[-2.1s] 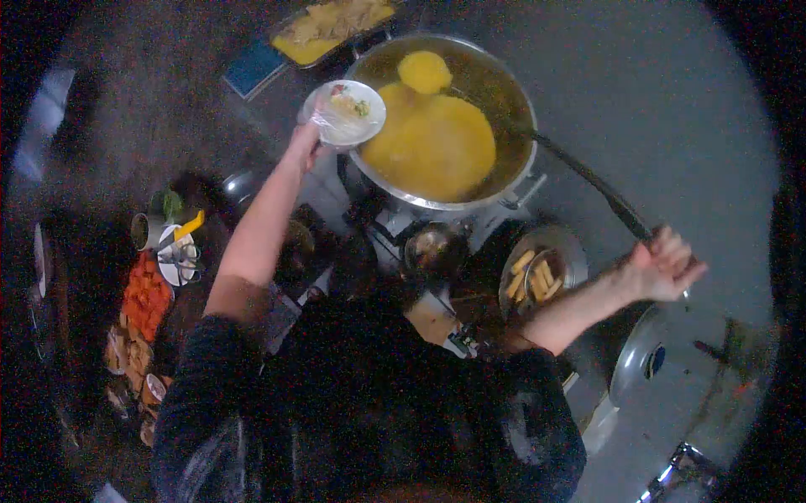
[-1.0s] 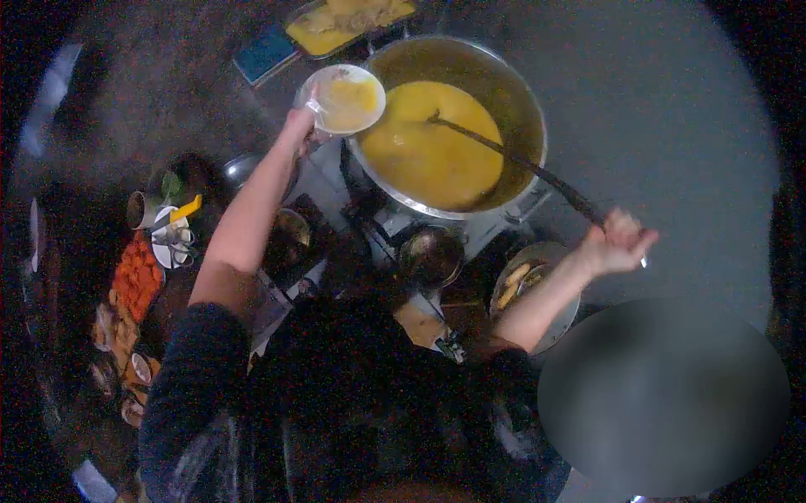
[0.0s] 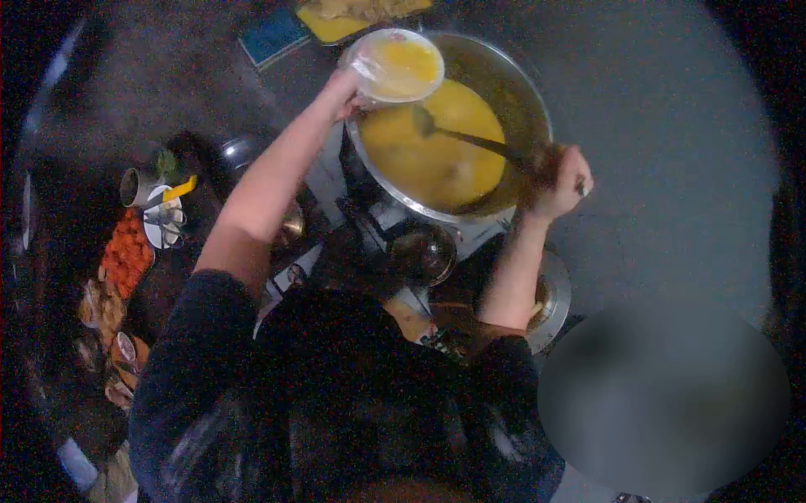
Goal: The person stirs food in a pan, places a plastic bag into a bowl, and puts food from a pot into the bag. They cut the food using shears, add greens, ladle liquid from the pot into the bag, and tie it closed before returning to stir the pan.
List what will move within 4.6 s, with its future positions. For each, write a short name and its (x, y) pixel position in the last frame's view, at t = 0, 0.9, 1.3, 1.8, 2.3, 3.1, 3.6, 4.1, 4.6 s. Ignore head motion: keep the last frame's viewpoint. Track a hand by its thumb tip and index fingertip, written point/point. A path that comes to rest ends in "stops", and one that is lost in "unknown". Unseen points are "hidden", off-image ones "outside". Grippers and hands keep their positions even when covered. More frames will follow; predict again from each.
long-handled metal ladle: (496, 148) (567, 139) (484, 149) (348, 171) stops
small white bowl: (398, 67) (424, 87) (361, 107) (219, 303) (203, 319) (185, 302) stops
clear plastic bag of food and soup: (394, 67) (423, 85) (371, 102) (230, 285) (215, 307) (184, 305) (184, 317) (185, 311) (194, 302)
left hand: (366, 55)/(377, 68) (400, 85)/(406, 92) (316, 112)/(331, 105) (191, 294)/(203, 273) (179, 320)/(196, 310) (167, 325)/(159, 320) (172, 330)/(157, 328) (168, 324)/(167, 316) (184, 326)/(183, 319)
right hand: (573, 161)/(566, 170) (690, 364)/(667, 364) (529, 158)/(527, 163) (197, 236)/(197, 230) (181, 315)/(186, 311) (159, 314)/(154, 308) (159, 339)/(157, 340) (158, 328)/(156, 325) (172, 326)/(175, 315)

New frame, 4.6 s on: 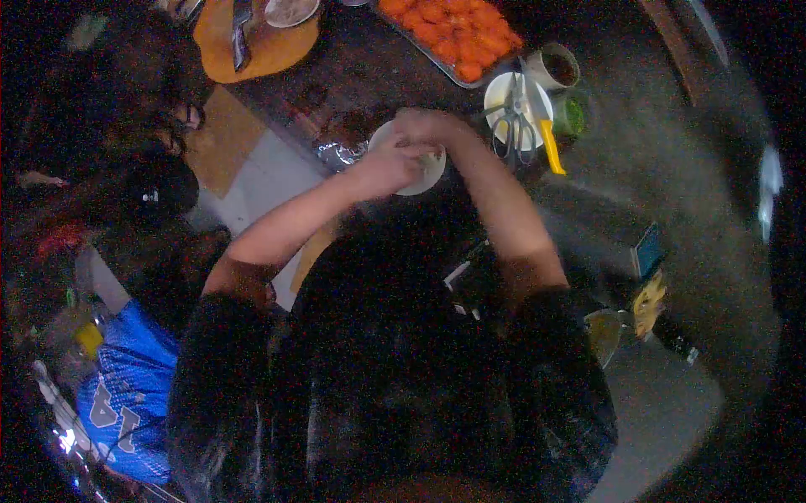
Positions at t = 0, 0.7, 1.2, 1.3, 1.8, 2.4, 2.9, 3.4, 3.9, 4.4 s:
clear plastic bag of food and soup: (411, 158) (397, 168) (401, 165) (412, 157) (403, 136) (411, 132) stops
empty clear plastic bag: hidden hidden hidden hidden hidden (577, 83) (470, 185) (403, 135) (415, 98) (366, 97)
left hand: (408, 173)/(418, 170) (396, 133)/(405, 134) (406, 111)/(421, 122) (411, 119)/(431, 135) (414, 101)/(422, 89) (616, 68)/(606, 44) (473, 83)/(466, 81) (433, 72)/(429, 78) (418, 81)/(415, 82) (373, 65)/(369, 43)
right hand: (396, 145)/(406, 143) (429, 154)/(427, 159) (436, 141)/(430, 123) (485, 143)/(486, 139) (747, 120)/(741, 117) (498, 137)/(503, 129) (515, 136)/(521, 122) (470, 100)/(463, 85) (424, 95)/(424, 87) (386, 59)/(386, 55)

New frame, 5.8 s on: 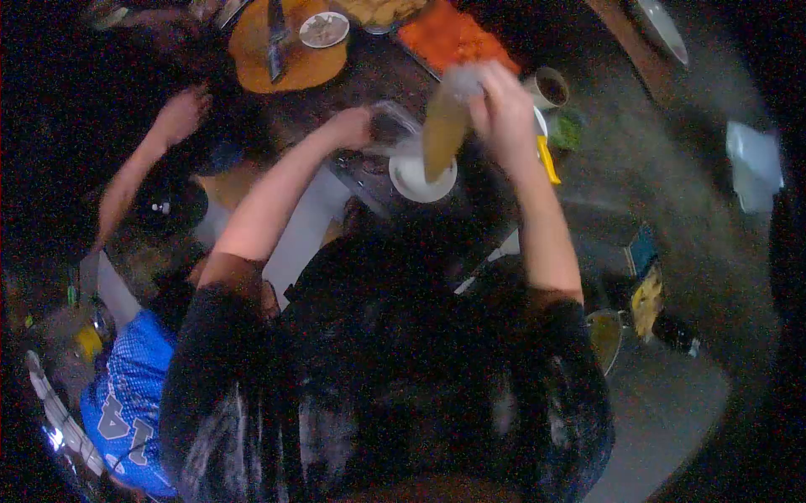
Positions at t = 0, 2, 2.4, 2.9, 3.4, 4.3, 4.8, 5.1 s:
left hand: (358, 133)/(370, 107) (384, 155)/(378, 105) (501, 226)/(510, 215) (537, 222)/(544, 216) (404, 139)/(408, 143) (414, 131)/(407, 140) (404, 122)/(396, 132) (413, 139)/(410, 146)
right hand: (471, 92)/(467, 76) (694, 92)/(690, 91) (642, 216)/(646, 215) (436, 371)/(429, 370) (458, 315)/(454, 315) (456, 345)/(455, 339) (442, 342)/(441, 337) (452, 348)/(452, 342)

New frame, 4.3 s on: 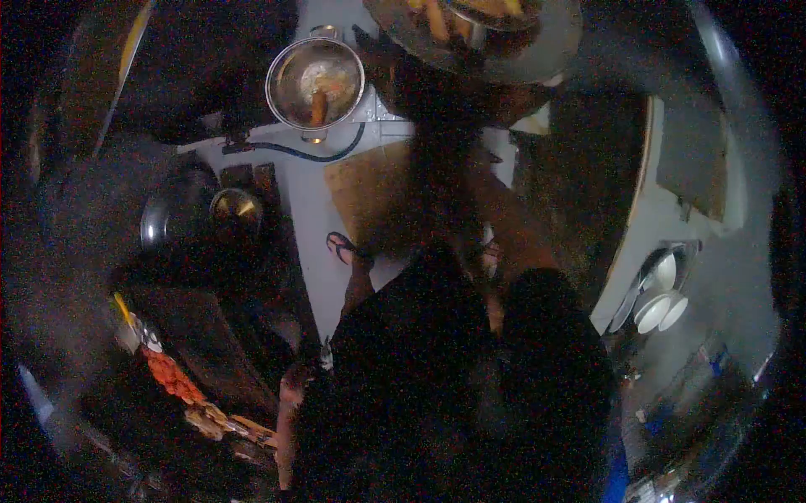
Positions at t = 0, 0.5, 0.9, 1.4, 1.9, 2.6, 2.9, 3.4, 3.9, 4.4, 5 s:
wire skimmer with wooden handle: (479, 28) (479, 28) (479, 28) hidden hidden (591, 144) (620, 204) (594, 180) (617, 143) (635, 110) (672, 165)
batch of fried spring rolls: (460, 13) (460, 13) (460, 13) (460, 13) (460, 13) (542, 81) (558, 112) (551, 100) (555, 90) (554, 62) (574, 91)
left hand: (289, 370)/(299, 360) (291, 371)/(301, 366) (294, 358)/(300, 352) (357, 360)/(354, 354) (380, 373)/(378, 369) (372, 381)/(373, 377) (364, 381)/(363, 377) (346, 375)/(348, 371) (357, 384)/(361, 382) (399, 347)/(389, 336) (624, 308)/(621, 296)
right hand: (463, 136)/(455, 137) (470, 145)/(463, 145) (471, 130)/(463, 130) (484, 133)/(480, 120) (549, 86)/(551, 75) (580, 157)/(586, 152) (597, 208)/(599, 206) (598, 181)/(596, 173) (610, 153)/(615, 140) (622, 140)/(628, 126) (638, 200)/(646, 176)

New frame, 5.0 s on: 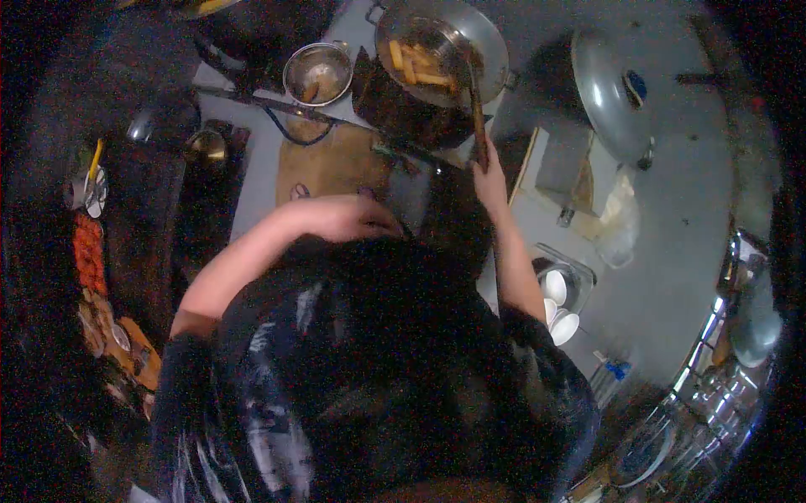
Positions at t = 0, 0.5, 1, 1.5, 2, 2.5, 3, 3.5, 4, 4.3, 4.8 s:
wire skimmer with wooden handle: (471, 78) (477, 70) (465, 71) (461, 60) (505, 54) (468, 67) (454, 62) (496, 51) (460, 60) (463, 55) (481, 46)
batch of fried spring rolls: (421, 65) (437, 55) (425, 61) (428, 60) (436, 64) (426, 61) (431, 58) (435, 59) (425, 63) (424, 61) (433, 57)
left hand: (385, 228)/(394, 224) (398, 229)/(399, 231) (208, 219)/(208, 208) (223, 241)/(228, 239) (230, 246)/(237, 248) (229, 237)/(235, 237) (231, 234)/(236, 234) (232, 241)/(236, 241) (233, 231)/(239, 233) (233, 229)/(238, 230) (232, 235)/(236, 236)
right hand: (474, 160)/(488, 137) (477, 120)/(492, 103) (468, 122)/(478, 104) (467, 153)/(479, 127) (491, 117)/(505, 103) (469, 120)/(479, 101) (475, 149)/(481, 130) (489, 98)/(502, 85) (469, 126)/(480, 107) (468, 148)/(482, 127) (482, 108)/(494, 91)

